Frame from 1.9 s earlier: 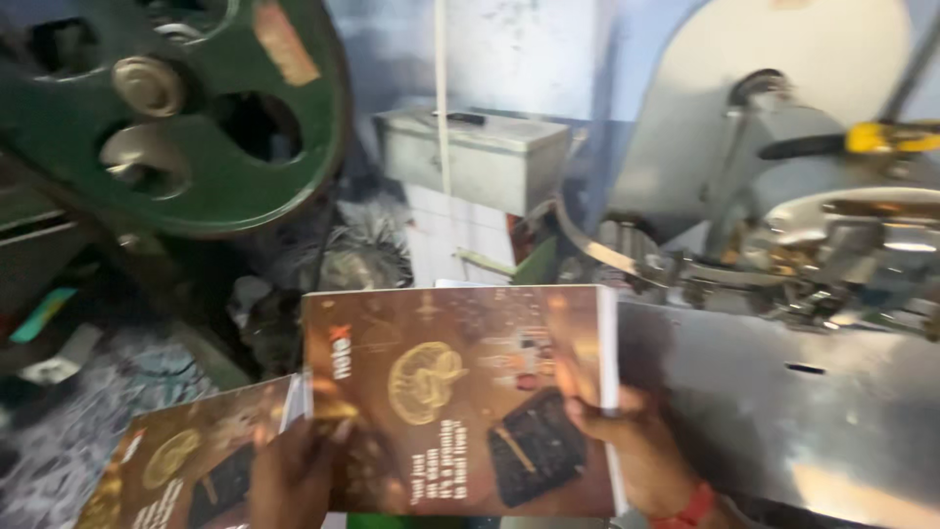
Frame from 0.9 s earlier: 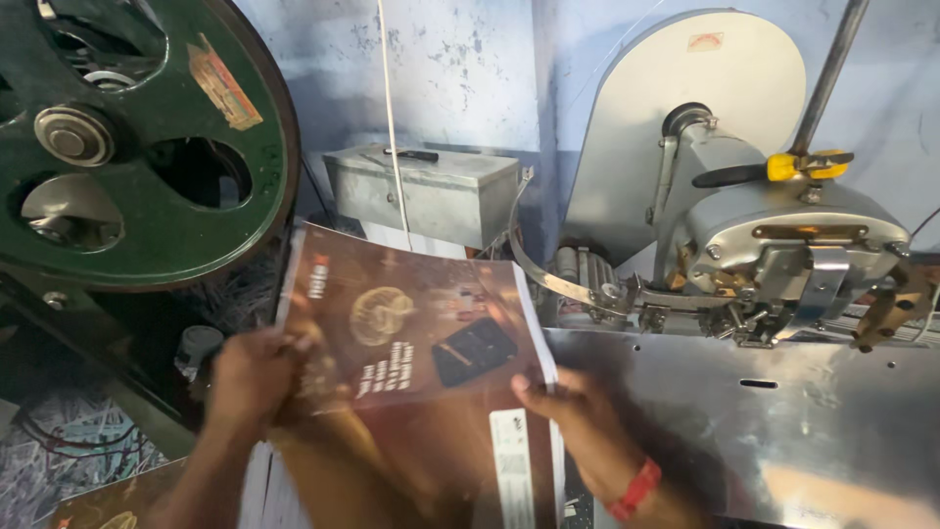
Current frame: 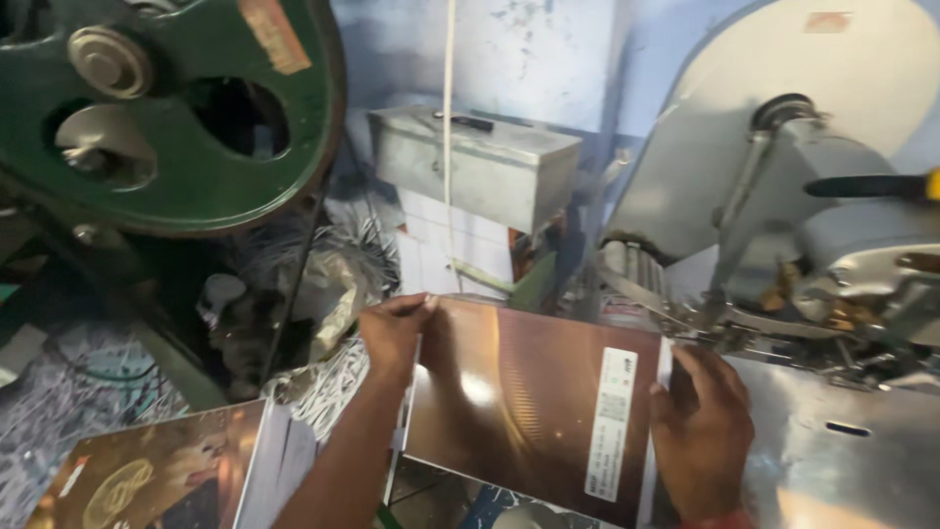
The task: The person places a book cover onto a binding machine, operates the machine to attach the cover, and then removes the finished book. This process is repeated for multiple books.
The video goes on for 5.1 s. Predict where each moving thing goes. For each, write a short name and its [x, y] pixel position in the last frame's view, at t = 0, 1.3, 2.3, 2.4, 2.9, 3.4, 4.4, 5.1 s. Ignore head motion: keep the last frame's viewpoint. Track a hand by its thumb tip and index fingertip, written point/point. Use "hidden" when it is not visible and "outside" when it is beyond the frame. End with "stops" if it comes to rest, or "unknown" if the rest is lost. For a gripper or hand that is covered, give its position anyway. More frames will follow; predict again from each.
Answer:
brown noteX notebook: [532, 404] [582, 418] [687, 447] [701, 451] [719, 452] [707, 454] [810, 486] [883, 511]
left hand: [432, 305]/[425, 297] [476, 306]/[470, 294] [567, 324]/[563, 314] [576, 327]/[573, 315] [594, 328]/[596, 308] [576, 332]/[577, 319] [663, 356]/[659, 338] [718, 378]/[719, 358]
right hand: [658, 385]/[674, 352] [626, 377]/[633, 331] [833, 420]/[827, 384] [869, 416]/[862, 389] [880, 385]/[874, 381] [864, 390]/[861, 385] outside outside

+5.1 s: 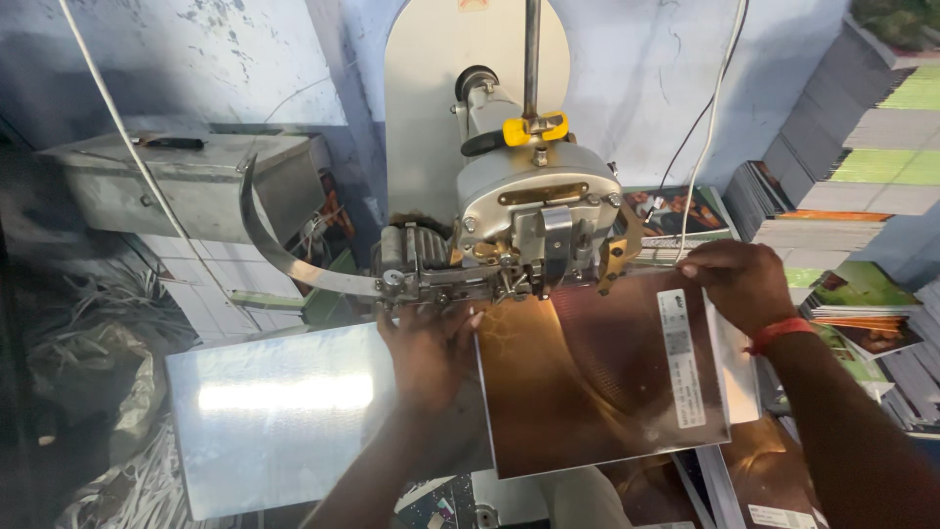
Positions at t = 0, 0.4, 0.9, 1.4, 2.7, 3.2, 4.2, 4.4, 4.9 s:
brown noteX notebook: [602, 370] [619, 371] [623, 372] [784, 296] hidden hidden hidden hidden hidden
left hand: [471, 320]/[468, 302] [490, 320]/[485, 300] [493, 326]/[487, 297] [491, 331]/[482, 294] [461, 368]/[457, 321] [268, 465]/[261, 425] outside outside outside
right hand: [685, 269]/[684, 264] [709, 267]/[706, 259] [633, 323]/[625, 277] [894, 295]/[914, 279] [515, 370]/[506, 358] [380, 395]/[353, 359] [263, 482]/[237, 447] [261, 485]/[234, 448] [238, 509]/[222, 458]

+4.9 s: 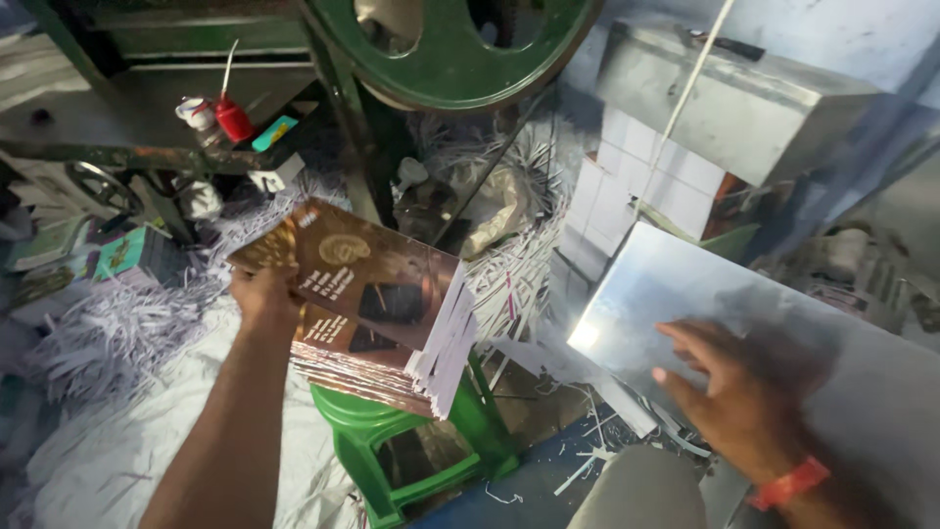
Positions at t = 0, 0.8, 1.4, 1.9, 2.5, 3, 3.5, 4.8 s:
brown noteX notebook: [352, 279] [672, 270] [859, 361] [887, 369] [862, 366] [880, 358] [730, 299] [755, 360]
left hand: [292, 258]/[267, 244] [503, 263]/[488, 228] [726, 311]/[756, 264] [635, 299]/[656, 281] [642, 304]/[680, 245] [579, 284]/[593, 259] [502, 238]/[509, 239] [623, 233]/[616, 223]
right hand: [656, 372]/[662, 327] [716, 341]/[722, 280] [810, 403]/[826, 378] [841, 407]/[872, 363] [844, 410]/[873, 380] [870, 414]/[910, 359] [769, 399]/[771, 322] [886, 362]/[882, 358]

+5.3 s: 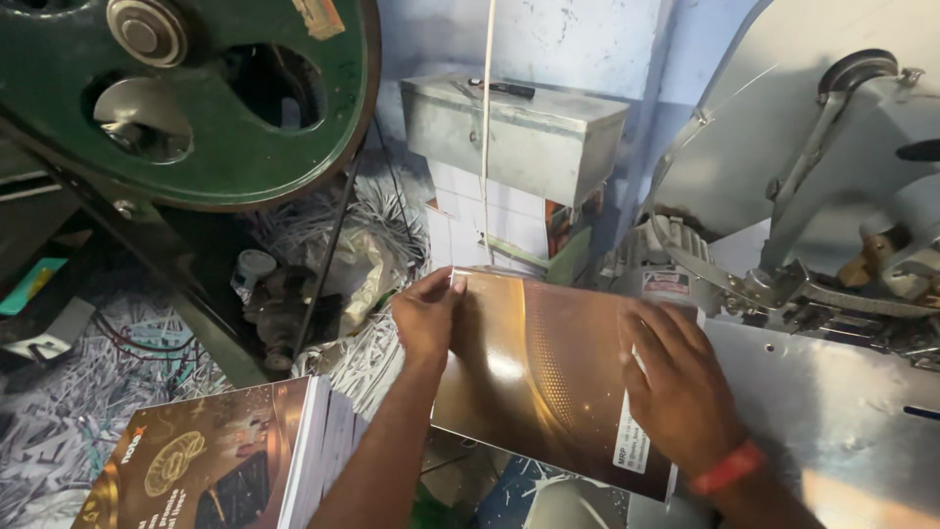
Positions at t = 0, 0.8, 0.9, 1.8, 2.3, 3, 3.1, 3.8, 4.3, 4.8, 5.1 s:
brown noteX notebook: [558, 375] [548, 381] [550, 381] [657, 404] [721, 431] [730, 436] [727, 438] [768, 455] [863, 478] [897, 493] outside
left hand: [462, 286]/[450, 271] [456, 285]/[449, 270] [454, 285]/[447, 270] [507, 333]/[534, 289] [570, 352]/[593, 299] [606, 309]/[605, 299] [603, 310]/[606, 300] [629, 320]/[641, 315] [715, 338]/[716, 321] [737, 348]/[744, 332] [796, 370]/[794, 346]
right hand: [631, 355]/[631, 313] [600, 339]/[610, 293] [603, 351]/[610, 308] [703, 413]/[699, 365] outside [920, 380]/[920, 369] [921, 380]/[921, 370] outside outside outside outside

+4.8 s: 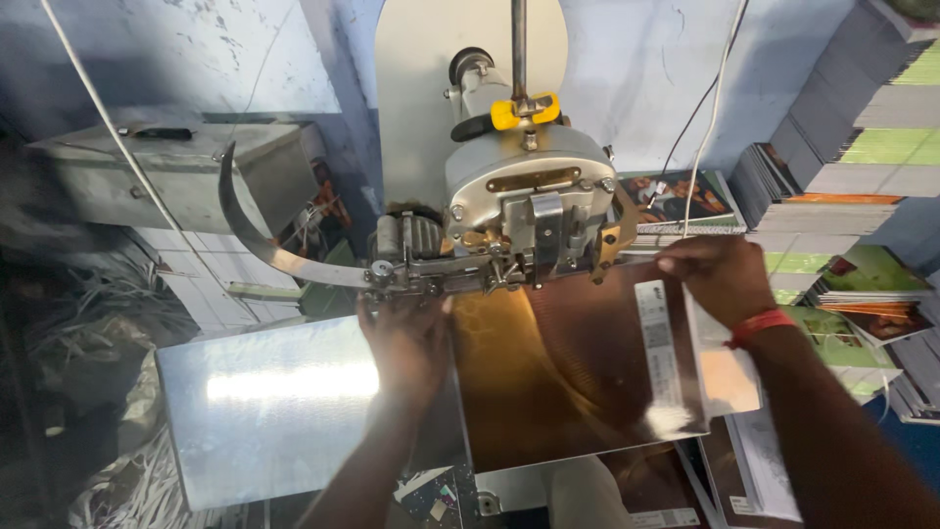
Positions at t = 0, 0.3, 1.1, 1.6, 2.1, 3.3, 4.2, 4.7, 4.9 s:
brown noteX notebook: [579, 367] [616, 362] [692, 354] outside [823, 457] hidden hidden hidden hidden
left hand: [443, 308]/[445, 292] [483, 309]/[478, 290] [476, 326]/[472, 289] [478, 317]/[470, 290] [482, 316]/[472, 291] [138, 502]/[105, 469] outside outside outside
right hand: [663, 262]/[664, 254] [705, 259]/[704, 249] [699, 291]/[712, 274] outside [875, 363]/[878, 353] [342, 385]/[322, 338] [240, 480]/[209, 423] [235, 502]/[203, 435] [228, 517]/[210, 436]

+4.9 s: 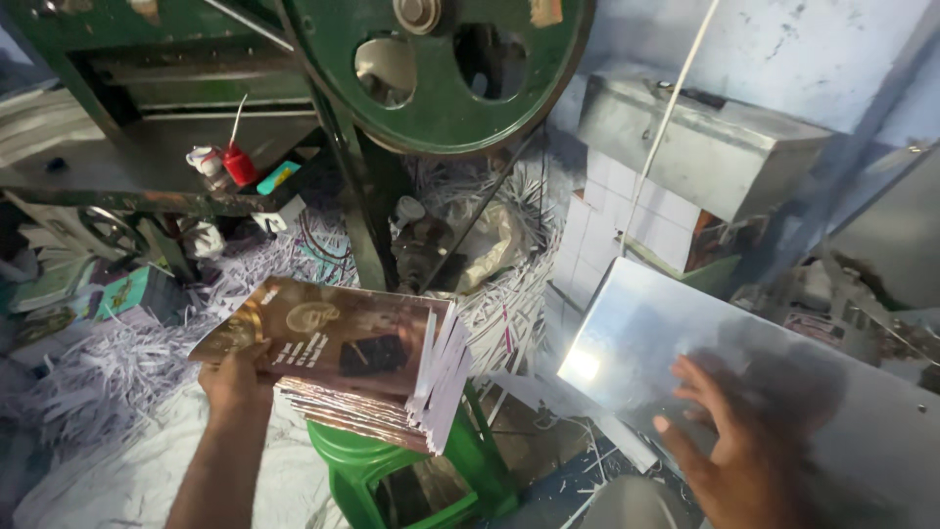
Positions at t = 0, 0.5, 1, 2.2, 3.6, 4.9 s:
brown noteX notebook: [323, 335] [559, 322] [800, 386] [886, 395] [729, 348] [777, 398]
left hand: [265, 344]/[243, 329] [456, 326]/[437, 303] [600, 354]/[572, 334] [643, 326]/[649, 315] [631, 259]/[620, 260] [617, 291]/[633, 277]
right hand: [662, 420]/[686, 356] [705, 375]/[663, 359] [871, 470]/[878, 428] [929, 498]/[935, 456] [837, 392]/[821, 394] [893, 479]/[898, 450]

